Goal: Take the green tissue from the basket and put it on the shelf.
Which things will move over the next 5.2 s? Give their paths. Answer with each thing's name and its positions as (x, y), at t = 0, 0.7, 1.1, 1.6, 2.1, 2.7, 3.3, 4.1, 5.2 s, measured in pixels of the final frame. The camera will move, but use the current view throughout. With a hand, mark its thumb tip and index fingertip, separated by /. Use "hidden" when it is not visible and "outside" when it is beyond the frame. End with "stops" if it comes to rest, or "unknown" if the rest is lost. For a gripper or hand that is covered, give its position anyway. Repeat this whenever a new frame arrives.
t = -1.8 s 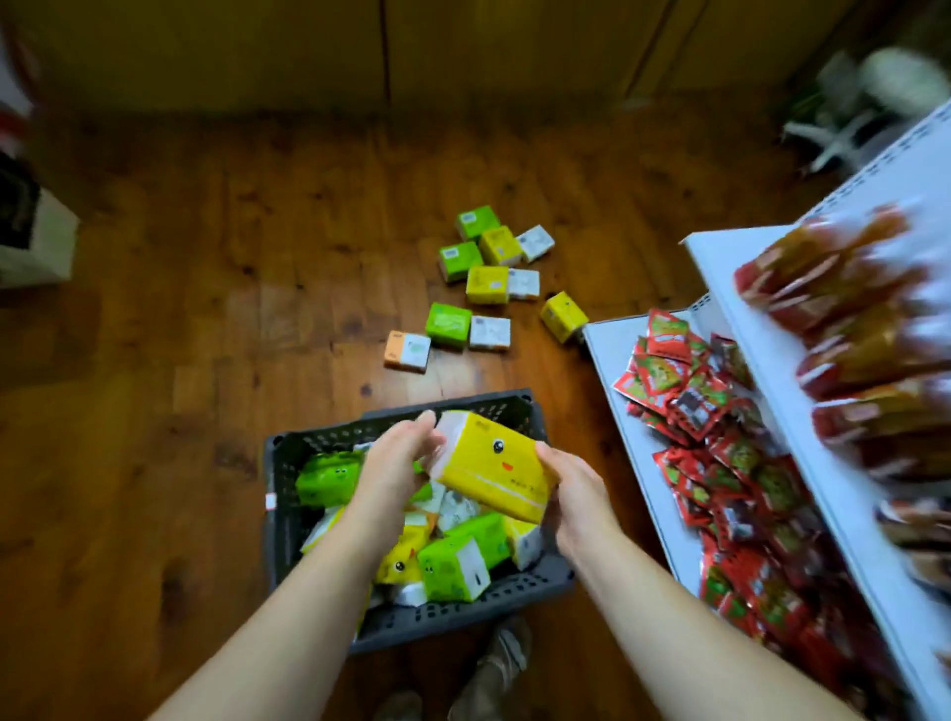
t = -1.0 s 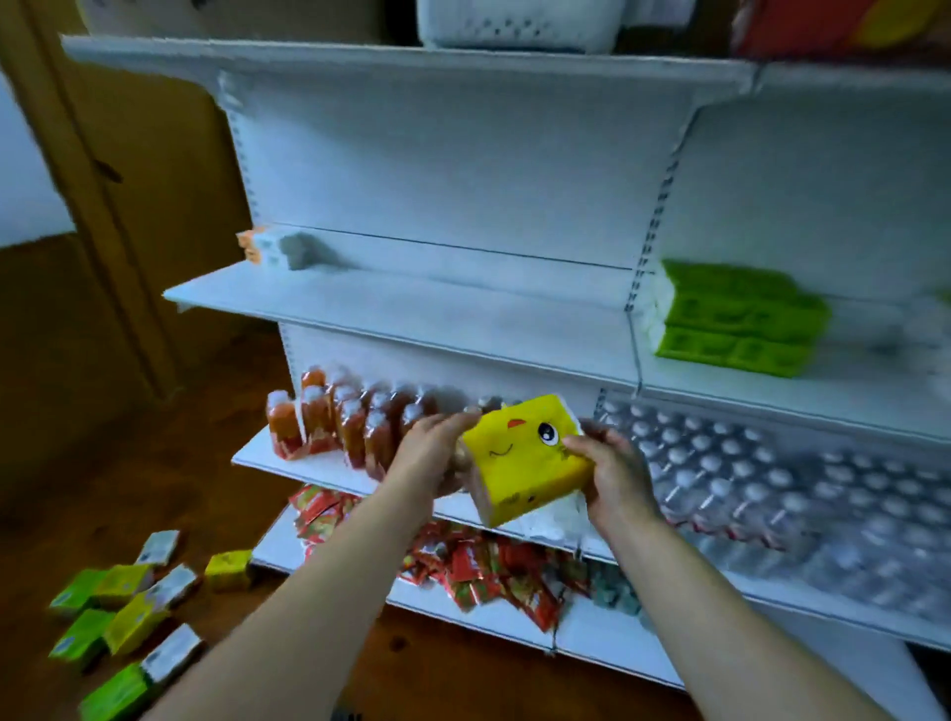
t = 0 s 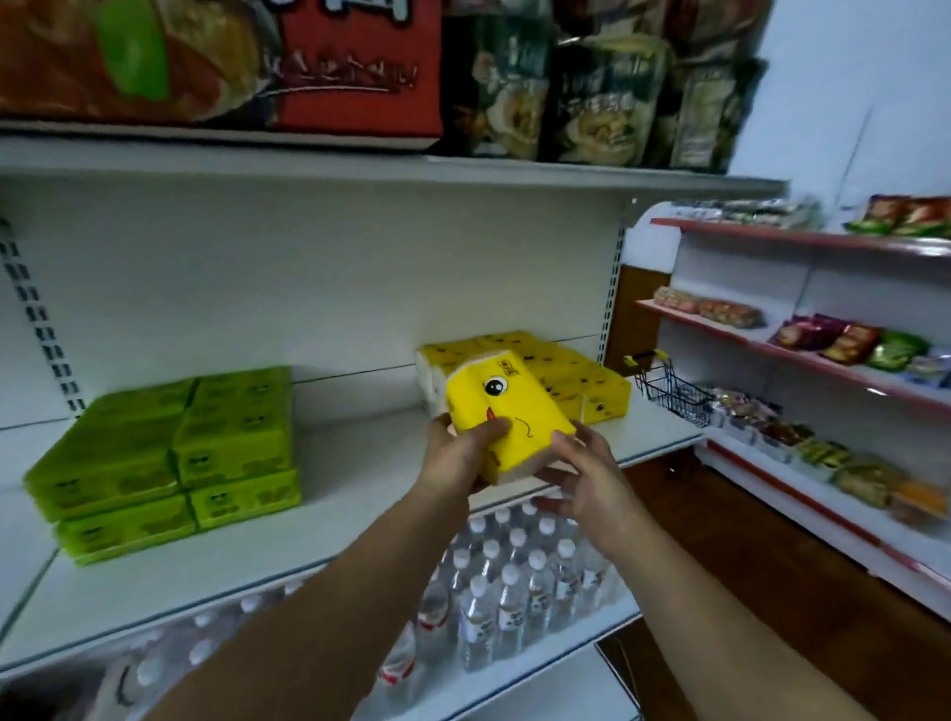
yellow tissue pack with winking face: (507, 413) (599, 315) (582, 325) (571, 343) (571, 335) stops
left hand: (518, 414)/(480, 412) (569, 307)/(560, 296) (565, 330)/(553, 318) (558, 343)/(539, 336) (474, 305)/(471, 307) unknown
right hand: (545, 434)/(552, 421) (622, 308)/(617, 308) (591, 327)/(594, 322) (584, 337)/(583, 345) (517, 285)/(506, 283) outside unknown

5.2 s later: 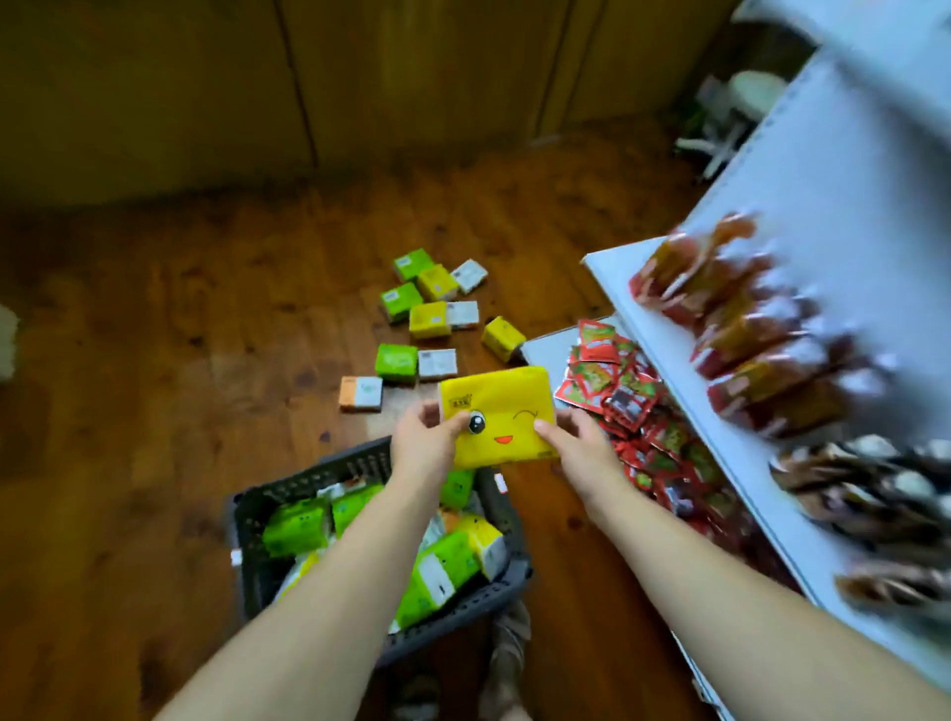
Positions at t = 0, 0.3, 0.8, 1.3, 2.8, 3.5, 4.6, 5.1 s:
yellow tissue pack with winking face: (498, 416) (949, 507) hidden hidden hidden hidden hidden hidden
left hand: (470, 413)/(457, 403) (903, 474)/(885, 464) unknown
right hand: (532, 423)/(537, 419) outside unknown

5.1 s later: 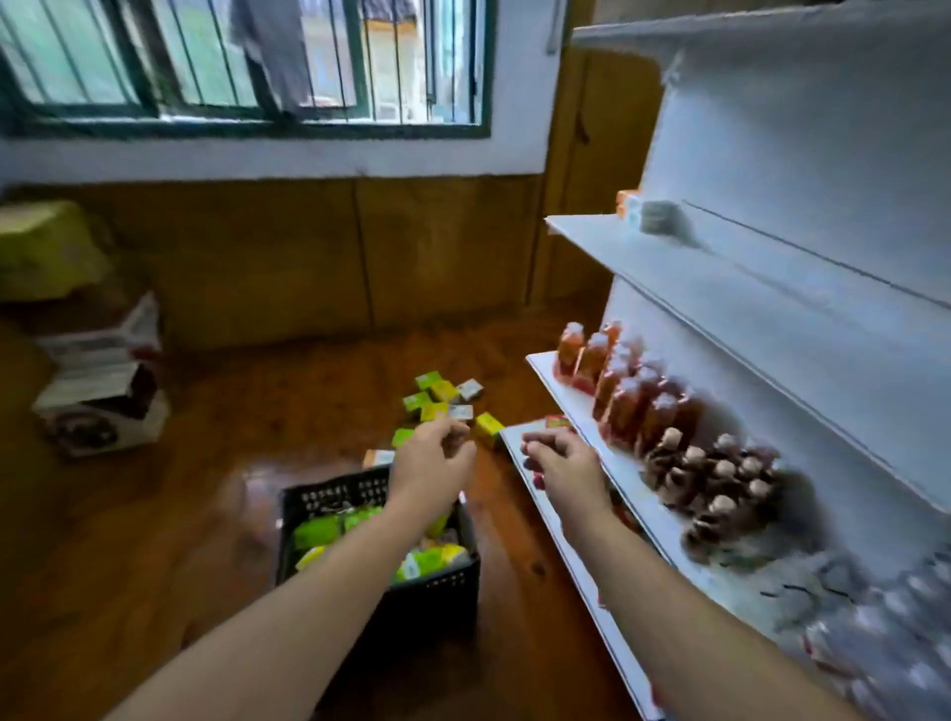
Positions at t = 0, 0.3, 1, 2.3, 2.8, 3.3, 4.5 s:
yellow tissue pack with winking face: hidden (299, 516) (316, 573) (473, 349) outside hidden hidden
left hand: (469, 439)/(468, 431) (366, 455)/(365, 451) (313, 554)/(301, 555) (461, 336)/(474, 334) outside/(941, 447) unknown
right hand: (524, 447)/(519, 443) (435, 449)/(427, 445) (361, 551)/(362, 543) (490, 355)/(508, 362) outside unknown

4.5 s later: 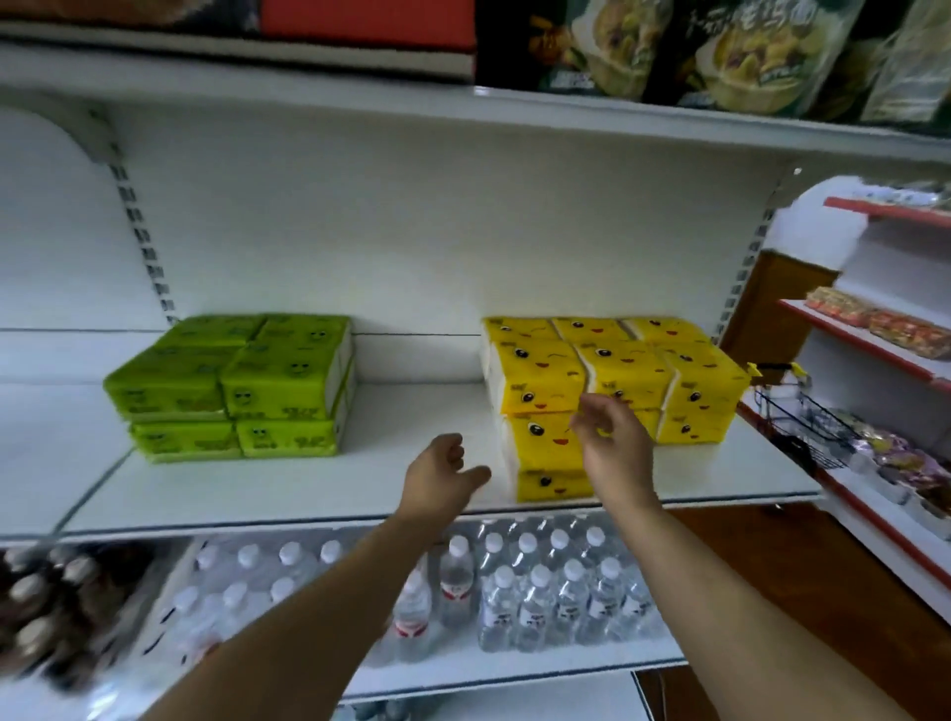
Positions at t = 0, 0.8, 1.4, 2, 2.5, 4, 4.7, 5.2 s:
green tissue pack with smiley face: outside outside outside outside outside (254, 383) (405, 379) (386, 371)
right hand: (572, 412)/(576, 398) outside outside outside outside (327, 363)/(344, 377) (431, 389)/(432, 383) unknown

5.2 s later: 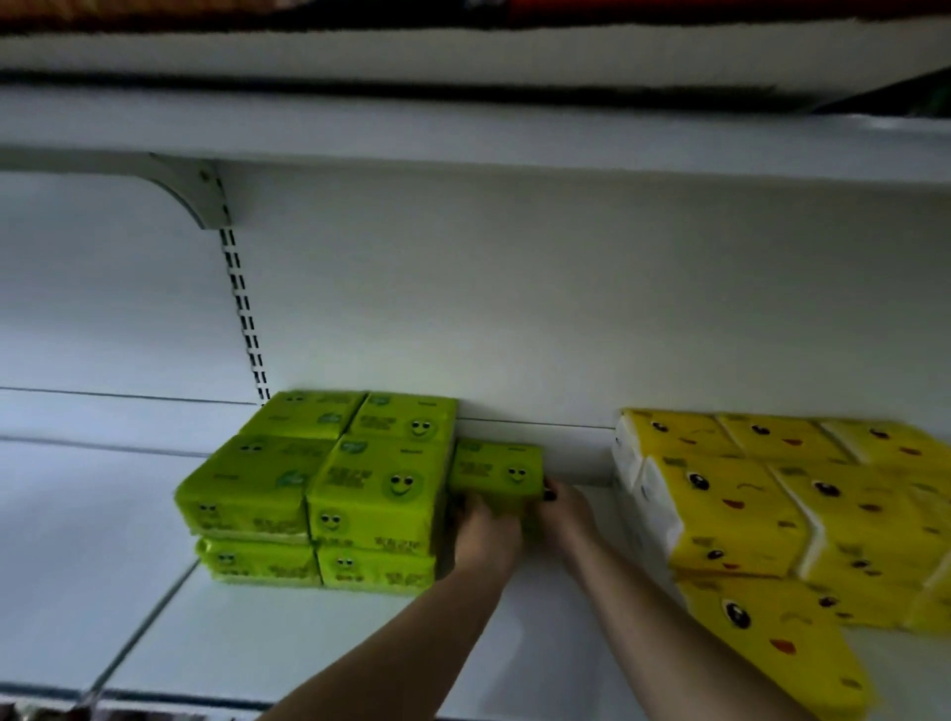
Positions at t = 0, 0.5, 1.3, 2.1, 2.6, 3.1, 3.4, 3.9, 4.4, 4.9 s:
green tissue pack with smiley face: (508, 492) (483, 479) (484, 496) stops
green tissue pack with smiley face: outside outside outside outside outside outside outside outside outside (499, 617)

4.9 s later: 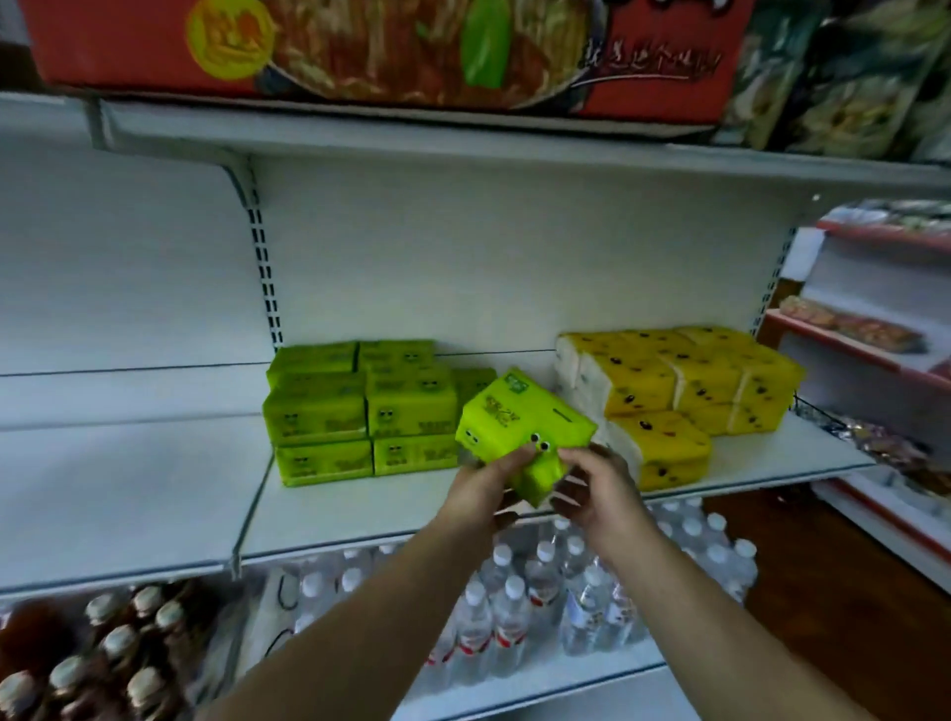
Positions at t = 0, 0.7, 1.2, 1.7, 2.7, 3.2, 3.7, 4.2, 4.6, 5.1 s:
green tissue pack with smiley face: (525, 433) (484, 359) (475, 363) (483, 359) stops
green tissue pack with smiley face: outside outside outside outside outside outside outside outside outside (105, 706)
left hand: (534, 449)/(528, 453) (467, 363)/(455, 337) (461, 367)/(449, 348) (397, 361)/(378, 342) unknown
right hand: (553, 452)/(555, 448) (504, 348)/(506, 352) (494, 352)/(499, 360) (420, 342)/(419, 343) unknown

